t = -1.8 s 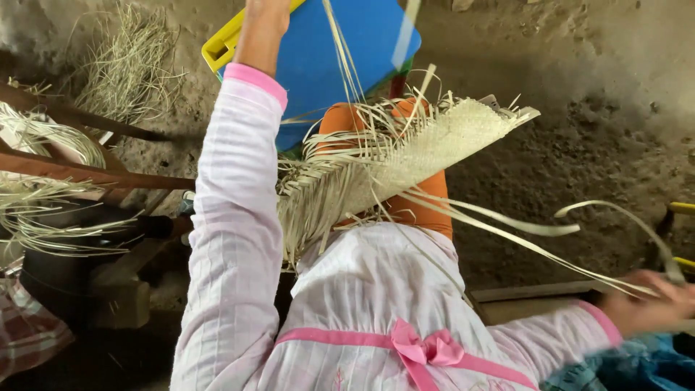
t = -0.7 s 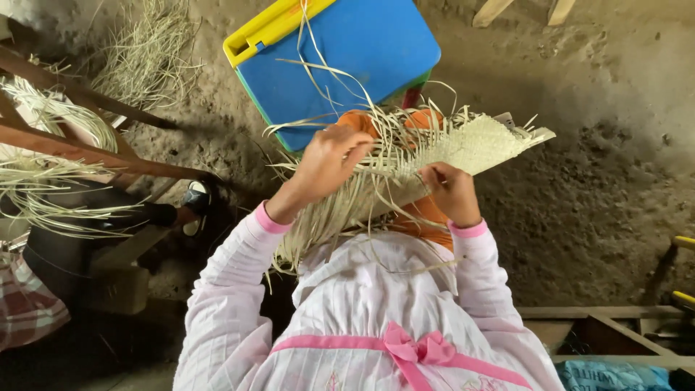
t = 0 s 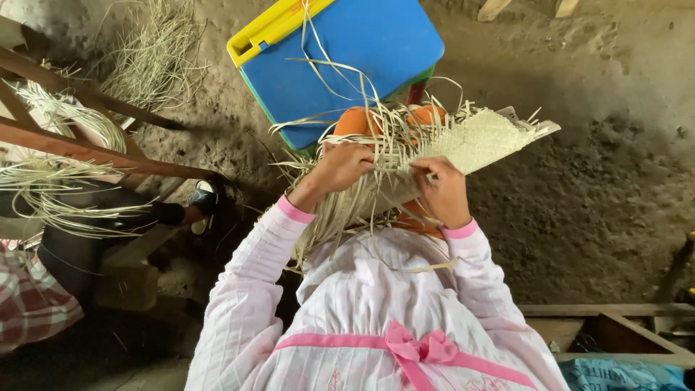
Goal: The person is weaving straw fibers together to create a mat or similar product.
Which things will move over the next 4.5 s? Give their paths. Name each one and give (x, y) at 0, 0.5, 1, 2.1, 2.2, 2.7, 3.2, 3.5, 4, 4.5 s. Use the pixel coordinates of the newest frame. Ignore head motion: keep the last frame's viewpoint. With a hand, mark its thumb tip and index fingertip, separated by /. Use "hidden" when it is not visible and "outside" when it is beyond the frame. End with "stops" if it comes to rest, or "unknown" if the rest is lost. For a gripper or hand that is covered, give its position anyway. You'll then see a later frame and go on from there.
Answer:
left hand: (373, 166)/(370, 169) (363, 163)/(363, 168) (362, 160)/(364, 164) (375, 169)/(368, 173) (372, 167)/(365, 172) (372, 167)/(366, 176) (376, 172)/(368, 175) (374, 169)/(370, 173) (377, 170)/(376, 176) (376, 180)/(372, 187)
right hand: (410, 172)/(408, 165) (374, 163)/(373, 154) (373, 155)/(379, 149) (365, 194)/(361, 191) (357, 211)/(357, 208) (378, 184)/(378, 181) (374, 194)/(376, 189) (374, 195)/(375, 189) (375, 180)/(377, 185) (394, 172)/(392, 177)

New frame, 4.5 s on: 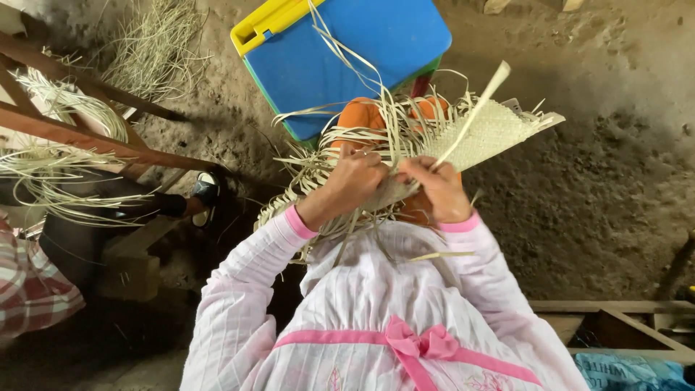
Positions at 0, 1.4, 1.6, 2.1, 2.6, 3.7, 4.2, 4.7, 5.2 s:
left hand: (382, 173)/(378, 179) (388, 170)/(380, 174) (386, 169)/(379, 174) (386, 167)/(377, 172) (392, 170)/(381, 183) (385, 176)/(379, 179) (385, 168)/(374, 174) (395, 166)/(378, 175) (395, 166)/(381, 175)
right hand: (402, 164)/(400, 169) (380, 193)/(381, 188) (380, 193)/(379, 190) (389, 183)/(390, 183) (384, 183)/(386, 186) (419, 146)/(422, 150) (400, 164)/(404, 163) (390, 190)/(397, 202) (397, 188)/(411, 201)

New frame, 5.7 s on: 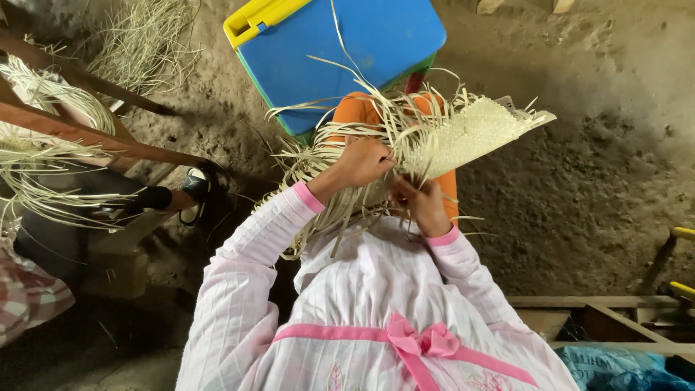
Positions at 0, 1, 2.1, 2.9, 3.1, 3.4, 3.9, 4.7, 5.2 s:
left hand: (388, 166)/(377, 173) (385, 164)/(373, 168) (391, 163)/(381, 165) (400, 165)/(386, 165) (423, 148)/(414, 147) (461, 74)/(469, 86) outside (366, 159)/(367, 166) (390, 164)/(371, 166)
right hand: (394, 177)/(395, 187) (401, 177)/(403, 175) (406, 171)/(417, 184) (447, 155)/(449, 165) (433, 170)/(440, 168) (462, 187)/(467, 196) (484, 230)/(522, 233) (404, 165)/(404, 177) (400, 167)/(401, 159)

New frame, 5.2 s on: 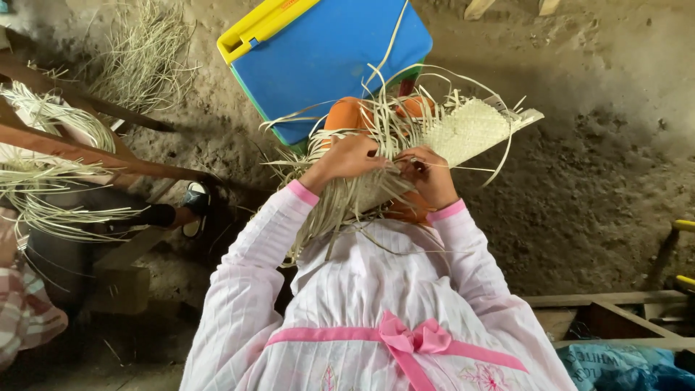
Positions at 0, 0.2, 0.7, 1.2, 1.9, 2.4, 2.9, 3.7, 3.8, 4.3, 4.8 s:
partly woven straw mat: (395, 168) (398, 167) (401, 168) (391, 173) (375, 176) (379, 177) (397, 180) (395, 176) stops
left hand: (387, 164)/(368, 167) (390, 169)/(369, 168) (385, 169)/(370, 169) (353, 162)/(355, 165) (248, 120)/(240, 136) (252, 99)/(255, 72) (393, 158)/(389, 162) (379, 158)/(375, 161) (380, 159)/(376, 161) (384, 157)/(375, 162) (406, 157)/(399, 155)
right hand: (396, 166)/(397, 157) (398, 164)/(397, 159) (399, 167)/(400, 173) (381, 154)/(376, 148) (366, 168)/(367, 170) (415, 156)/(413, 145) (393, 187)/(399, 181) (389, 189)/(389, 184) (390, 189)/(389, 185) (389, 187)/(388, 184) (400, 167)/(405, 170)

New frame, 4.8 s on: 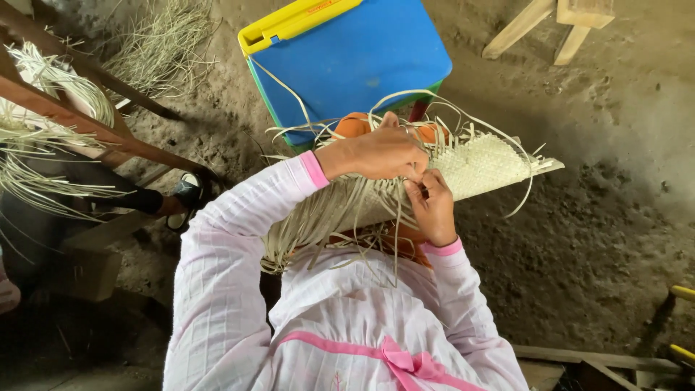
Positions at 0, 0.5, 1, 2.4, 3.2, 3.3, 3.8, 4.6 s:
partly woven straw mat: (400, 190) (388, 200) (388, 197) (408, 191) (411, 188) (414, 187) (409, 192) (396, 194)
left hand: (418, 171)/(411, 168) (227, 69)/(256, 68) outside (409, 174)/(405, 130) (413, 168)/(415, 145) (421, 158)/(425, 138) (521, 37)/outside (377, 135)/(382, 141)
right hand: (408, 182)/(413, 186) (412, 193)/(408, 194) (402, 189)/(399, 187) (405, 193)/(404, 186) (411, 186)/(412, 179) (414, 181)/(414, 173) (404, 185)/(407, 188) (412, 183)/(414, 174)

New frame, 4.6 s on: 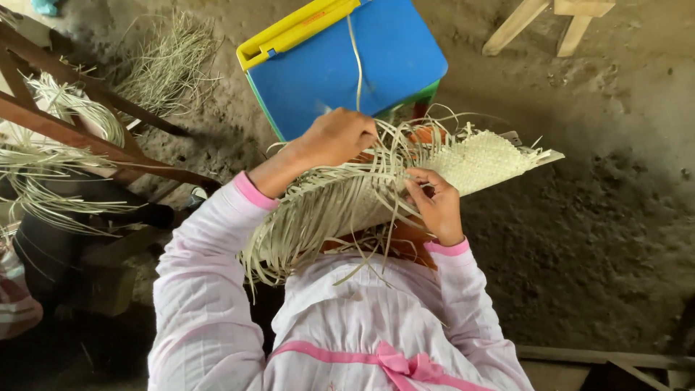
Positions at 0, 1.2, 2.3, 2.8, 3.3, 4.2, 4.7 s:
partly woven straw mat: (393, 193) (394, 186) (371, 196) (388, 191) (391, 197) (391, 208) (386, 208)
left hand: (369, 136)/(376, 141) (391, 186)/(390, 183) (287, 135)/(302, 129) (335, 187)/(345, 184) (335, 197)/(350, 191) (286, 189)/(291, 170) (220, 249)/(225, 251)
right hand: (409, 182)/(410, 172) (405, 182)/(401, 178) (468, 179)/(472, 177) (473, 161)/(473, 165) (480, 173)/(474, 166) (501, 177)/(484, 165) (489, 193)/(470, 162)

